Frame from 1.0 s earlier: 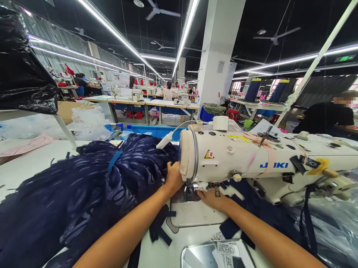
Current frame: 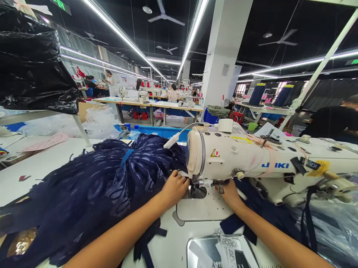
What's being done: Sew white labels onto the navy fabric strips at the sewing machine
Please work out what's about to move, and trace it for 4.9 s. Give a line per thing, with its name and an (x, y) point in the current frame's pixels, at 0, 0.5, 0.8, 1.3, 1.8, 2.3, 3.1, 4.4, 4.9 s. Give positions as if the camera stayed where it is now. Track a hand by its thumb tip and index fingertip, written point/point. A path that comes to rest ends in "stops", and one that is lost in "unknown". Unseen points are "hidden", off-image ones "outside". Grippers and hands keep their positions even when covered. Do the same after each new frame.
small navy fabric piece: (199, 192) (207, 191) (198, 194) (200, 197) (200, 198) (198, 193) stops
right hand: (216, 182)/(216, 184) (216, 194)/(212, 191) (203, 199)/(200, 189) (207, 206)/(198, 194) (208, 205)/(199, 200) (208, 197)/(199, 192) (208, 202)/(199, 198) (207, 202)/(197, 197) (207, 199)/(197, 193)

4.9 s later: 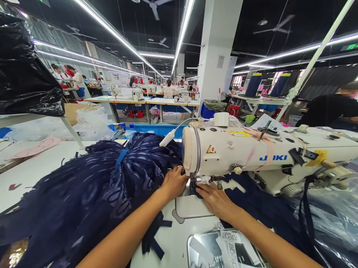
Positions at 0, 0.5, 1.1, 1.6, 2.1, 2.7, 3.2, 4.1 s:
tied bundle of navy fabric strips: (98, 194) (98, 194) (98, 194) (96, 205) (112, 209) (99, 193) (96, 197) (96, 197)
navy fabric strip: (191, 185) (184, 176) (174, 182) hidden hidden hidden hidden hidden
navy fabric strip: hidden hidden hidden hidden hidden (184, 245) (201, 198) (191, 206)
white label: hidden hidden hidden hidden hidden hidden (219, 260) (219, 235)
left hand: (185, 179)/(186, 180) (183, 185)/(181, 181) (167, 184)/(169, 180) (145, 194)/(150, 193) unknown
right hand: (206, 195)/(196, 189) (214, 188)/(204, 190) (210, 193)/(200, 187) (185, 225)/(171, 215) (150, 173)/(151, 167) (201, 201)/(204, 203) (219, 255)/(221, 259) (227, 236)/(222, 238)

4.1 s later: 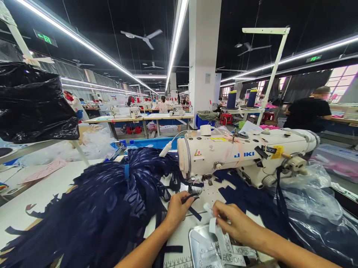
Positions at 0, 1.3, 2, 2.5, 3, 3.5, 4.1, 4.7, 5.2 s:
navy fabric strip: (190, 204) (188, 207) (185, 210) (194, 192) (193, 200) (194, 199) (194, 199) (192, 200) (193, 193)
white label: (213, 222) (193, 198) (192, 205) (188, 187) hidden hidden hidden hidden hidden
small navy fabric piece: hidden hidden hidden (220, 175) (195, 189) (197, 196) (196, 200) (194, 199) (196, 195)
left hand: (193, 197)/(192, 203) (197, 196)/(190, 204) (193, 203)/(188, 209) (193, 194)/(192, 200) (192, 203)/(188, 207) (191, 200)/(190, 206) (192, 202)/(190, 205) (189, 209)/(190, 211) (194, 204)/(195, 207)
right hand: (219, 221)/(215, 223) (198, 189)/(199, 195) (202, 195)/(201, 196) (224, 169)/(219, 171) (199, 191)/(195, 189) (200, 195)/(199, 198) (198, 196)/(197, 200) (202, 203)/(194, 201) (204, 197)/(194, 193)

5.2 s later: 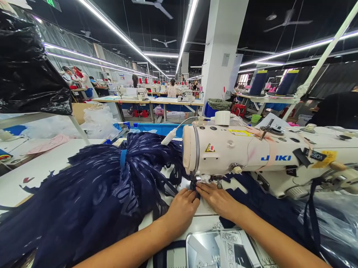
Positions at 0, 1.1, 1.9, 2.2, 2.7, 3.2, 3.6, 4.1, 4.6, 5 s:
navy fabric strip: (195, 190) (193, 186) (189, 189) (190, 187) (193, 186) (184, 180) (185, 180) (189, 183) stops
small navy fabric piece: (197, 192) (197, 188) (193, 188) (194, 187) (196, 186) (194, 186) (194, 186) (195, 189) (199, 187) (200, 190)
left hand: (194, 203)/(195, 206) (195, 196)/(197, 197) (182, 191)/(189, 184) (184, 189)/(188, 187) (192, 192)/(192, 195) (181, 199)/(194, 194) (180, 197)/(193, 193) (180, 188)/(192, 187) (184, 186)/(187, 181) (185, 184)/(188, 182)
right hand: (207, 196)/(195, 189) (207, 192)/(196, 185) (201, 197)/(194, 193) (201, 195)/(194, 192) (202, 194)/(194, 194) (203, 197)/(195, 194) (202, 197)/(195, 193) (201, 195)/(195, 186) (202, 198)/(202, 190) (211, 198)/(206, 200)

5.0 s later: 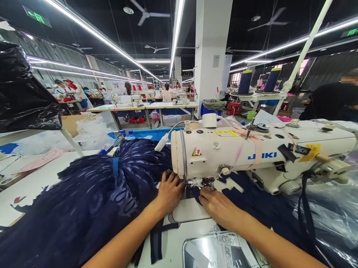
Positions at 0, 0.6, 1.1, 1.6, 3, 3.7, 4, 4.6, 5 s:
navy fabric strip: (186, 189) (187, 189) (188, 188) (161, 203) hidden hidden hidden hidden hidden
navy fabric strip: hidden hidden hidden hidden (187, 219) (184, 220) (182, 219) (183, 222) (182, 224)
white label: hidden hidden hidden hidden (227, 239) (190, 207) (186, 206) (188, 207) (187, 209)
left hand: (181, 189)/(184, 187) (182, 187)/(185, 184) (183, 184)/(184, 184) (163, 222)/(167, 225) (193, 204)/(187, 212) (194, 209)/(186, 217) (192, 206)/(186, 213) (192, 208)/(189, 210) (192, 208)/(189, 210)
right hand: (207, 202)/(203, 203) (203, 203)/(198, 203) (203, 200)/(196, 198) (211, 191)/(202, 188) (236, 247)/(233, 255) (191, 206)/(191, 213) (198, 196)/(199, 205) (189, 202)/(195, 207) (190, 201)/(195, 209)

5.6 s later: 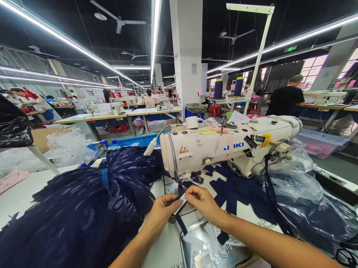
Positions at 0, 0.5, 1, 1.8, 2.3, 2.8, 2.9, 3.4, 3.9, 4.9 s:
navy fabric strip: (178, 217) (179, 216) (182, 187) (182, 200) (180, 200) (182, 200) (182, 201) (181, 198) (182, 193) (181, 188)
white label: (182, 201) (183, 200) (176, 184) hidden hidden hidden hidden hidden hidden hidden
small navy fabric piece: hidden hidden (208, 170) (192, 191) (184, 192) (184, 198) (184, 198) (182, 196) (185, 196) (186, 191)
left hand: (185, 200)/(183, 204) (187, 201)/(184, 205) (180, 193)/(181, 197) (180, 206)/(177, 210) (178, 204)/(176, 209) (180, 204)/(179, 206) (180, 204)/(179, 206) (179, 206)/(177, 209) (182, 208)/(183, 210) (186, 202)/(187, 202)
right hand: (183, 196)/(186, 201) (184, 197)/(186, 202) (208, 167)/(205, 162) (198, 202)/(199, 203) (188, 194)/(187, 197) (184, 194)/(185, 198) (184, 194)/(185, 198) (188, 204)/(184, 207) (195, 196)/(185, 194) (194, 192)/(184, 190)

